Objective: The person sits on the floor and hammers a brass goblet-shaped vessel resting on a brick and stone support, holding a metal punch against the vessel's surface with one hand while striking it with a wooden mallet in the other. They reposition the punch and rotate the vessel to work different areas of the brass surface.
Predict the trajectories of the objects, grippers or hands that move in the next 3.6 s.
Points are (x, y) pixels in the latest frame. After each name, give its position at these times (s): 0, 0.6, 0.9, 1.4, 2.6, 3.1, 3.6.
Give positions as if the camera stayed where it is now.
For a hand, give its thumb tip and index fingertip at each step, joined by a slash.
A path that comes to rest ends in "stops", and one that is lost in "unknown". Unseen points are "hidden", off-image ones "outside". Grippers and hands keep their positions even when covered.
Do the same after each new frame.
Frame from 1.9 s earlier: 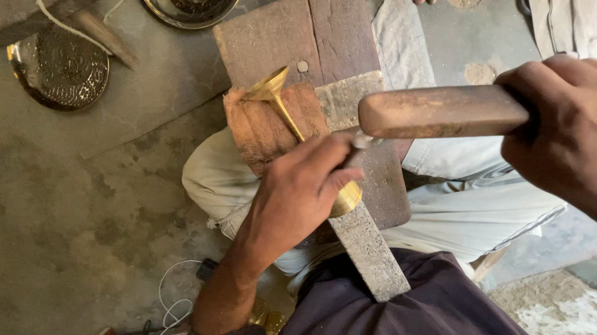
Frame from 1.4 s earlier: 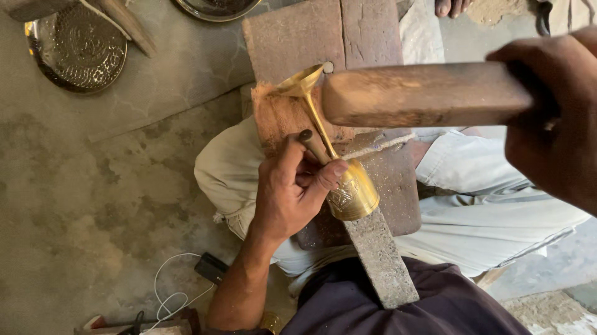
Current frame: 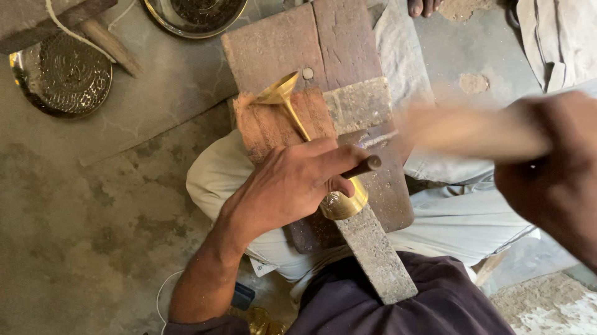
wooden mallet stick: (499, 133) (427, 199) (433, 243) (433, 243) (474, 70) (470, 109) (508, 110)
metal engraving punch: (360, 168) (291, 211) (302, 201) (283, 212) (354, 134) (381, 133) (393, 152)
long-stemmed brass goblet: (307, 140) (307, 140) (315, 142) (325, 152) stops
left hand: (349, 180)/(366, 152) (308, 213)/(295, 202) (319, 204)/(305, 195) (301, 214)/(289, 204) (371, 157)/(348, 124) (382, 159)/(372, 128) (391, 180)/(394, 137)
right hand: (507, 141)/(515, 111) (406, 205)/(409, 172) (332, 202)/(323, 150) (402, 175)/(416, 132) (452, 94)/(470, 60) (469, 139)/(476, 103) (472, 149)/(493, 115)

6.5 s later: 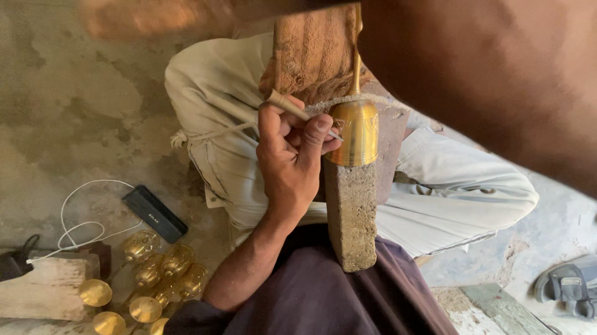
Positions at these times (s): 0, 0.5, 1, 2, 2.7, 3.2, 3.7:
wooden mallet stick: (289, 5) (264, 15) (332, 66) (450, 180) (437, 262) (392, 198) (527, 46)
metal engraving punch: (301, 114) (304, 130) (315, 150) (255, 195) (245, 205) (297, 107) (328, 93)
left hand: (323, 118)/(305, 106) (330, 135)/(309, 127) (342, 151)/(321, 141) (296, 189)/(258, 170) (271, 206)/(248, 194) (321, 123)/(298, 93) (352, 116)/(337, 87)
right hand: (349, 13)/(377, 7) (402, 5)/(384, 4) (439, 39)/(377, 6) (427, 200)/(450, 189) outside (377, 193)/(396, 170) (493, 110)/(536, 43)

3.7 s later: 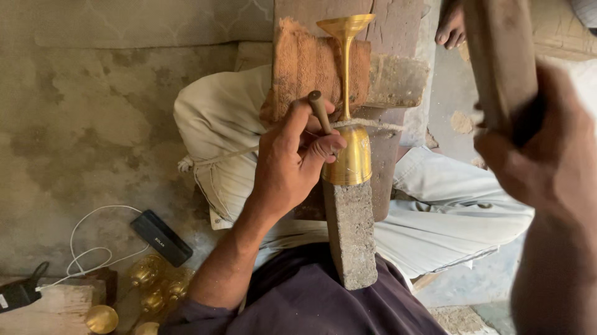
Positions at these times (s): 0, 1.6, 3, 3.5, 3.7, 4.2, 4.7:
wooden mallet stick: (504, 70) (323, 54) (339, 138) (407, 139) (366, 118) (377, 133) (507, 122)
metal engraving punch: (323, 118) (303, 147) hidden hidden (273, 162) (296, 163) (343, 123)
left hand: (346, 139)/(331, 112) (327, 150)/(305, 142) (339, 173)/(321, 170) (303, 149)/(292, 146) (291, 160)/(277, 154) (316, 171)/(301, 152) (360, 144)/(348, 104)
right hand: (479, 128)/(512, 67) (419, 50)/(368, 12) (445, 125)/(419, 90) (464, 154)/(457, 112) (354, 178)/(384, 146) (359, 179)/(362, 152) (455, 160)/(478, 137)

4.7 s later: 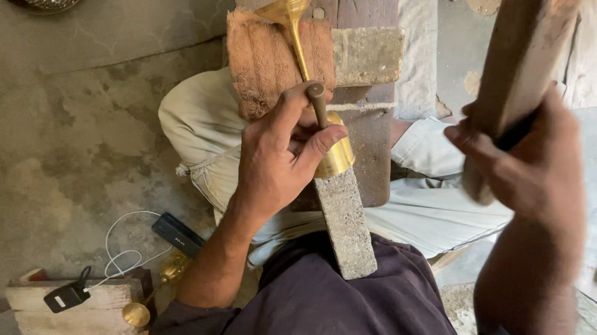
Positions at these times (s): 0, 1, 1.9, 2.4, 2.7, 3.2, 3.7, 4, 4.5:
wooden mallet stick: (516, 79) (524, 114) (465, 194) (539, 167) (539, 143) (497, 170) (490, 165) (489, 165) (507, 139)
metal engraving punch: (320, 110) (359, 128) (355, 181) (288, 128) (301, 126) (252, 154) (290, 152) (276, 149) (294, 131)
left hand: (341, 130)/(322, 88) (358, 158)/(363, 110) (331, 173)/(352, 173) (315, 141)/(293, 119) (325, 140)/(303, 111) (278, 157)/(251, 136) (308, 157)/(291, 134) (300, 155)/(281, 135) (321, 142)/(298, 113)
right hand: (457, 132)/(484, 101) (505, 136)/(504, 122) (489, 208)/(501, 190) (485, 197)/(517, 177) (487, 176)/(524, 146) (469, 179)/(488, 174) (463, 174)/(486, 170) (463, 174)/(486, 167) (471, 167)/(497, 150)

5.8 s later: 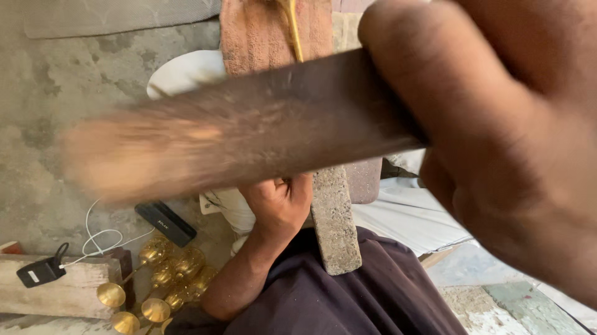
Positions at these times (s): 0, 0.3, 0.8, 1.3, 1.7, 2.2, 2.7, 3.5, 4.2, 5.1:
wooden mallet stick: (317, 114) (363, 148) (411, 112) (515, 67) (506, 152) (419, 204) (494, 201) (528, 140) (449, 194) (492, 122)
metal engraving punch: hidden hidden hidden (335, 110) (386, 140) (389, 177) (399, 145) (353, 128) (380, 157) (331, 118)
left hand: (309, 150)/(290, 152) (310, 158)/(296, 147) (306, 160)/(297, 147) (351, 142)/(339, 101) (359, 136)/(397, 123) (366, 159)/(383, 163) (370, 143)/(394, 128) (348, 145)/(362, 115) (349, 143)/(394, 147) (343, 141)/(333, 102)
right hand: (434, 135)/(438, 69) (454, 134)/(451, 67) (476, 123)/(462, 20) (518, 106)/(502, 61) (461, 177)/(485, 164) (414, 207)/(442, 198) (438, 209)/(474, 193) (495, 172)/(502, 143) (414, 208)/(440, 191) (513, 146)/(538, 108)

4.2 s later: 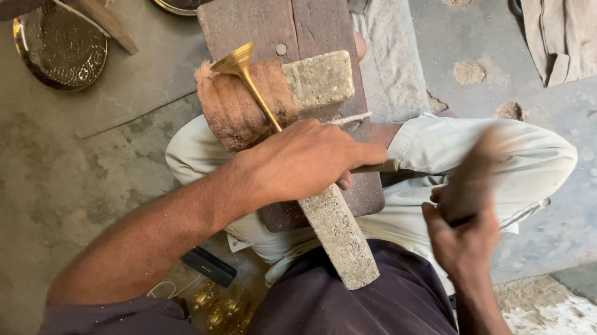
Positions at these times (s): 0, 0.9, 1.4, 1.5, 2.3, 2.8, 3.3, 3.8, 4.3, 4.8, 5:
wooden mallet stick: (466, 184) (466, 111) (443, 122) (456, 136) (455, 120) (423, 123) (341, 132) (455, 100) (476, 155) (451, 152) (424, 132)
metal engraving punch: (373, 167) (313, 145) (331, 142) (339, 148) (341, 149) (304, 142) (244, 164) (326, 125) (369, 155) (347, 150) (324, 146)
left hand: (341, 161)/(384, 155) (329, 163)/(312, 131) (336, 168)/(320, 141) (335, 168)/(332, 145) (321, 161)/(338, 139) (318, 156)/(299, 150) (263, 164)/(250, 156) (338, 149)/(323, 110) (338, 160)/(360, 151) (321, 155)/(347, 143) (329, 166)/(322, 135)
right hand: (434, 206)/(456, 183) (495, 129)/(504, 88) (472, 141)/(475, 106) (475, 153)/(473, 119) (452, 143)/(467, 122) (426, 118)/(421, 108) (323, 171)/(332, 128) (419, 150)/(440, 106) (439, 190)/(456, 166) (443, 173)/(467, 144) (447, 151)/(451, 116)

